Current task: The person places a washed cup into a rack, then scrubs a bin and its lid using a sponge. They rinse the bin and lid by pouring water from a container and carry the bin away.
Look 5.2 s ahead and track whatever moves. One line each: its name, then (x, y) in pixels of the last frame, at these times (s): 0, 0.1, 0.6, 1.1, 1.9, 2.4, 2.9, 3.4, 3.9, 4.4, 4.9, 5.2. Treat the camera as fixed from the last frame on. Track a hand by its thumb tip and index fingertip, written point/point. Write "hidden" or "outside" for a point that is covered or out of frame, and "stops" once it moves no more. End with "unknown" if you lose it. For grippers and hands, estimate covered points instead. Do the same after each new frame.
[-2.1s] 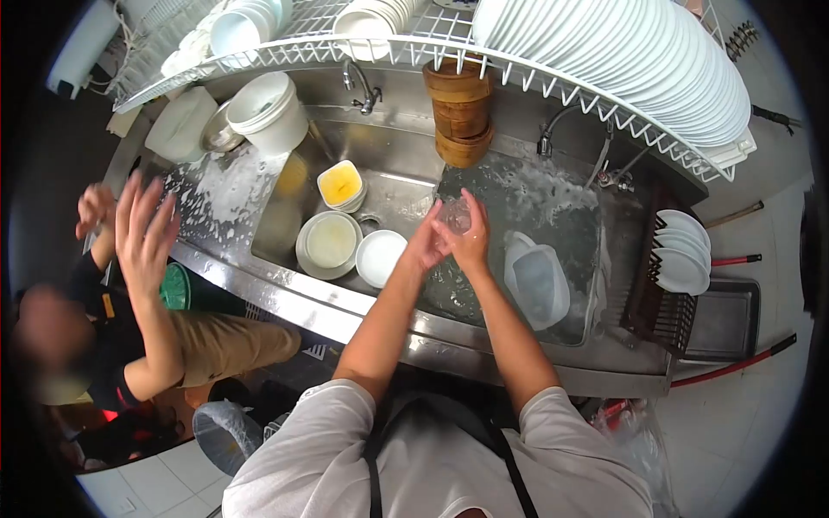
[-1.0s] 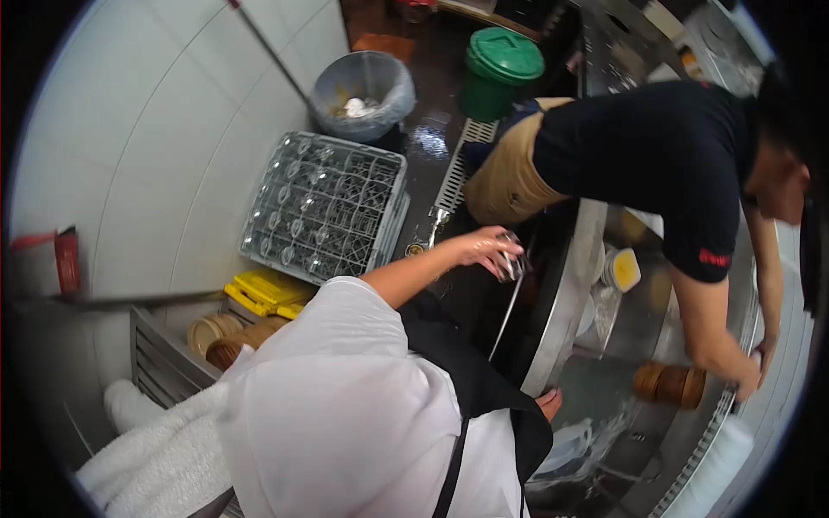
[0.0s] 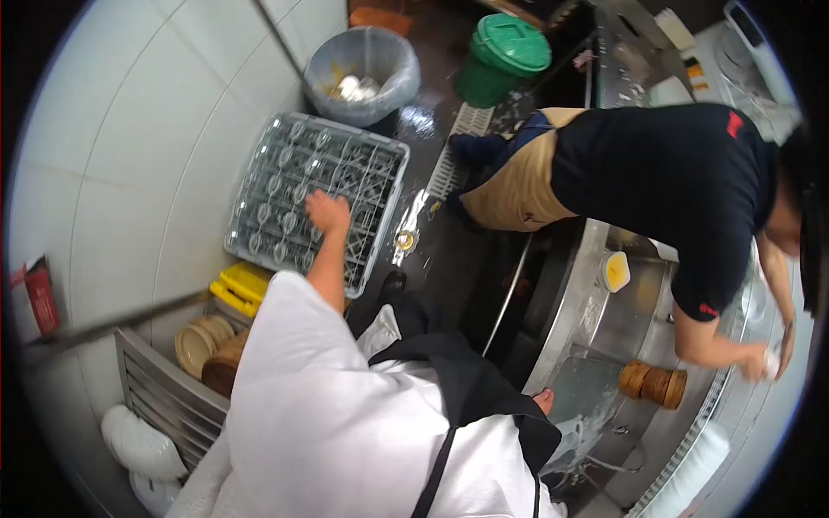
green bin lid: (513, 43) (513, 43) (513, 43) (513, 43) (513, 43) (513, 43) (513, 43) (515, 45) (517, 56) (517, 79) (526, 99) (526, 100)
green plastic bin: (490, 79) (490, 79) (490, 79) (490, 79) (490, 79) (490, 79) (490, 79) (506, 64) (507, 71) (505, 97) (507, 122) (507, 139)
left hand: (339, 198)/(321, 196) (347, 203)/(335, 194) (503, 294)/(514, 280) (584, 321)/(591, 310) (525, 190)/(522, 189) (434, 183)/(426, 181) (515, 96)/(516, 91) (538, 39)/(531, 37) (529, 48)/(528, 45) (520, 73)/(533, 73) (498, 111)/(505, 108) (428, 161)/(427, 160)
right hand: (549, 388)/(548, 388) (547, 390)/(547, 388) (540, 392)/(544, 392) (542, 503)/(543, 500) (556, 438)/(554, 439) (581, 384)/(578, 384) (612, 184)/(625, 182) (599, 110)/(619, 102) (600, 110)/(619, 102) (602, 112)/(622, 110) (607, 375)/(610, 376) (566, 437)/(565, 444)

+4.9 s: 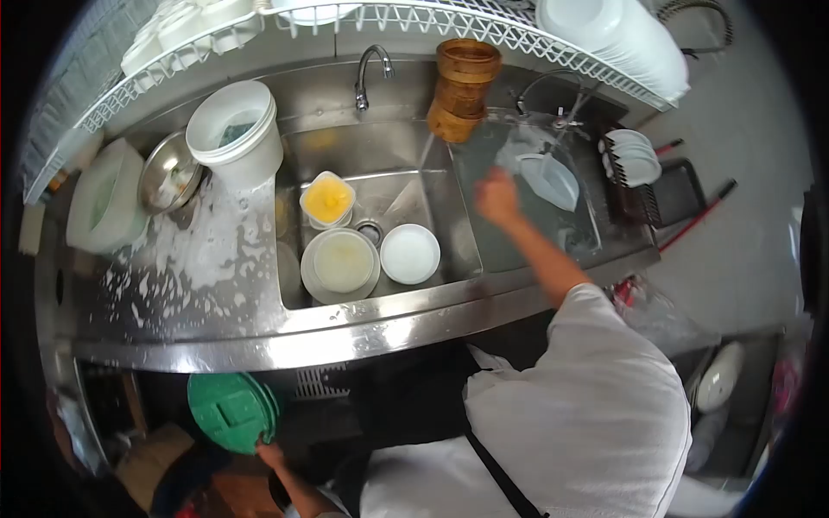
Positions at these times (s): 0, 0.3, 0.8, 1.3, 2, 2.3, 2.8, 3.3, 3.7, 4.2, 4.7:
green bin lid: (229, 411) (230, 411) (230, 411) (230, 411) (230, 411) (230, 411) (226, 414) (235, 409) (256, 417) (262, 429) (260, 428)
green plastic bin: (259, 407) (273, 396) (273, 396) (273, 396) (273, 396) (273, 396) (262, 402) (266, 402) (277, 407) (282, 420) (279, 419)
translucent plastic jug scoop: (551, 180) (551, 180) (550, 218) (521, 220) (492, 197) (499, 197) (405, 231) (238, 374) (273, 395) (297, 406) (295, 391)
left hand: (271, 440)/(261, 432) (371, 473)/(366, 469) (376, 475)/(369, 474) (384, 464)/(378, 462) (405, 469)/(402, 466) (380, 468)/(375, 466) (256, 433)/(241, 429) (229, 417)/(221, 420) (254, 419)/(249, 428) (254, 424)/(250, 430) (257, 432)/(244, 437)
right hand: (477, 199)/(476, 190) (537, 173)/(540, 164) (574, 192)/(566, 197) (547, 214)/(559, 216) (504, 228)/(514, 223) (523, 203)/(517, 214) (449, 243)/(446, 248) (273, 389)/(274, 388) (296, 390)/(300, 395) (310, 397)/(317, 395) (315, 383)/(320, 384)

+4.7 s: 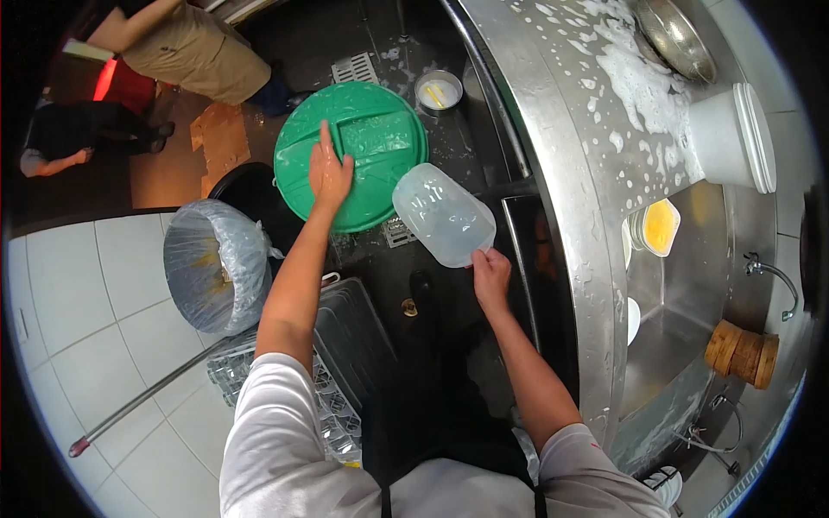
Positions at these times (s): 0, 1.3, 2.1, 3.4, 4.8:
green bin lid: (348, 154) (371, 145) (356, 129) (352, 143) (342, 124)
green plastic bin: (363, 177) (377, 162) (371, 157) (367, 168) (359, 167)
translucent plastic jug scoop: (444, 215) (471, 220) (484, 268) (526, 304) (701, 379)
left hand: (348, 155)/(331, 135) (425, 153)/(421, 121) (412, 162)/(394, 120) (423, 185)/(427, 169) (327, 152)/(302, 116)
right hand: (476, 252)/(472, 258) (481, 245)/(485, 263) (486, 284)/(490, 300) (500, 329)/(513, 342) (688, 428)/(685, 421)

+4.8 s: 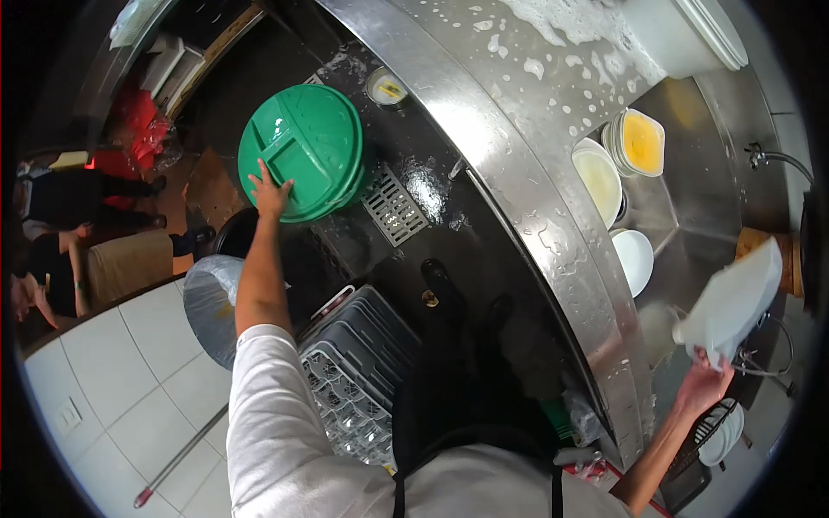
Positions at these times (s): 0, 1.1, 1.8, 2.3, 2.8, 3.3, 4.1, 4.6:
green bin lid: (299, 152) (316, 155) (335, 171) (330, 177) (330, 184) (319, 194) (307, 216) (308, 183)
green plastic bin: (332, 184) (326, 173) (345, 177) (341, 182) (341, 183) (352, 183) (361, 213) (361, 213)
translucent plastic jug scoop: (731, 304) (416, 208) (465, 235) (454, 234) (472, 244) (480, 311) (696, 370) (685, 380)
left hand: (291, 182)/(257, 159) (367, 165)/(360, 128) (386, 190)/(380, 151) (371, 218)/(382, 182) (394, 187)/(368, 152) (371, 233)/(359, 206) (305, 315)/(294, 299) (297, 183)/(296, 173)
right hand: (726, 364)/(722, 356) (428, 225)/(441, 235) (474, 255)/(486, 264) (483, 272)/(486, 274) (462, 260)/(479, 270) (512, 387)/(524, 389) (667, 380)/(671, 379) (692, 394)/(700, 393)

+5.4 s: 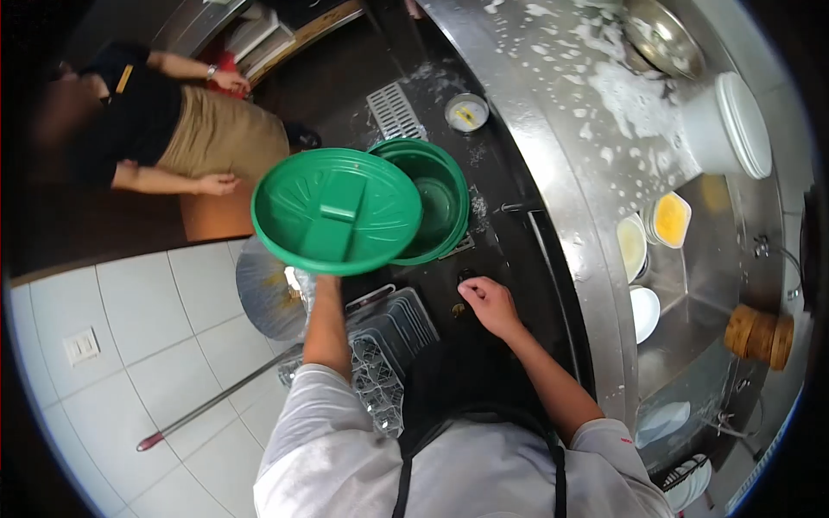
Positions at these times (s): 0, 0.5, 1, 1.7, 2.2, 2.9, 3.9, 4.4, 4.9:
green bin lid: (337, 211) (395, 219) (410, 203) stops
translucent plastic jug scoop: (663, 422) (663, 422) (663, 422) (660, 387) (688, 360) (466, 259) (482, 269) (535, 297) (692, 395)
left hand: (318, 231)/(327, 220) (336, 287)/(352, 275) (388, 296)/(388, 292) (417, 341)/(411, 333) (422, 266)/(416, 261) (409, 201)/(418, 205) (426, 242)/(427, 242) (386, 317)/(386, 315) (376, 383)/(378, 382)
right hand: (462, 288)/(463, 285) (444, 273)/(449, 251) (670, 396)/(677, 392) (662, 419)/(657, 415) (688, 416)/(685, 416) (505, 282)/(504, 287) (484, 274)/(505, 279) (571, 381)/(559, 380) (677, 444)/(676, 437)

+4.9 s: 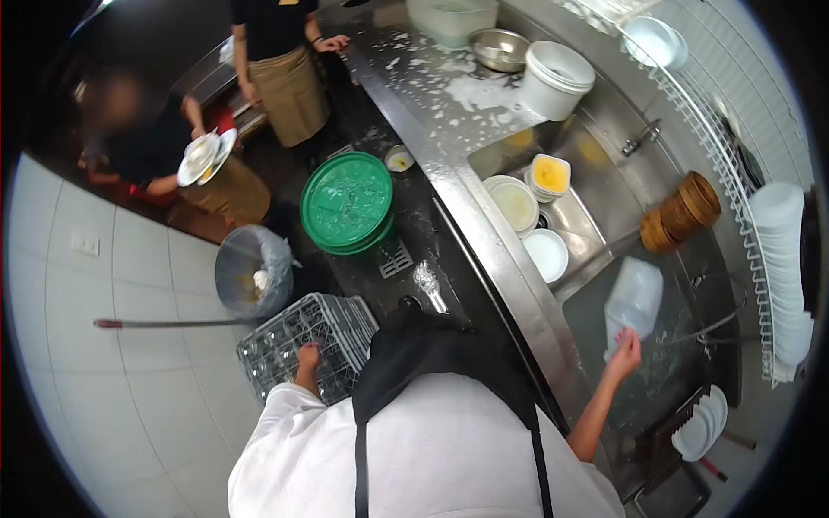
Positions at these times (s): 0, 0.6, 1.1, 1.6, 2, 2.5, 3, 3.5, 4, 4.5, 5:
green plastic bin: (365, 241) (365, 241) (365, 241) (365, 241) (365, 241) (365, 241) (365, 241) (365, 241) (358, 228) (347, 202) (346, 210)
translucent plastic jug scoop: (633, 302) (649, 365) (652, 358) (652, 358) (652, 358) (652, 358) (652, 358) (652, 358) hidden hidden hidden
left hand: (316, 341)/(319, 341) (328, 350)/(331, 355) (331, 361)/(334, 362) (328, 363)/(331, 365) (333, 364)/(336, 366) (317, 337)/(319, 334) (308, 309)/(311, 305) (311, 276)/(313, 275) (308, 223)/(303, 227) (292, 229)/(294, 234) (287, 227)/(287, 235)
right hand: (629, 331)/(625, 328) (651, 356)/(654, 368) (589, 313)/(594, 315) (556, 302)/(559, 303) (520, 275)/(527, 269) (462, 245)/(480, 214) (466, 246)/(484, 214) (464, 243)/(483, 209) (376, 165)/(380, 167) (394, 166)/(395, 166) (399, 172)/(404, 172)

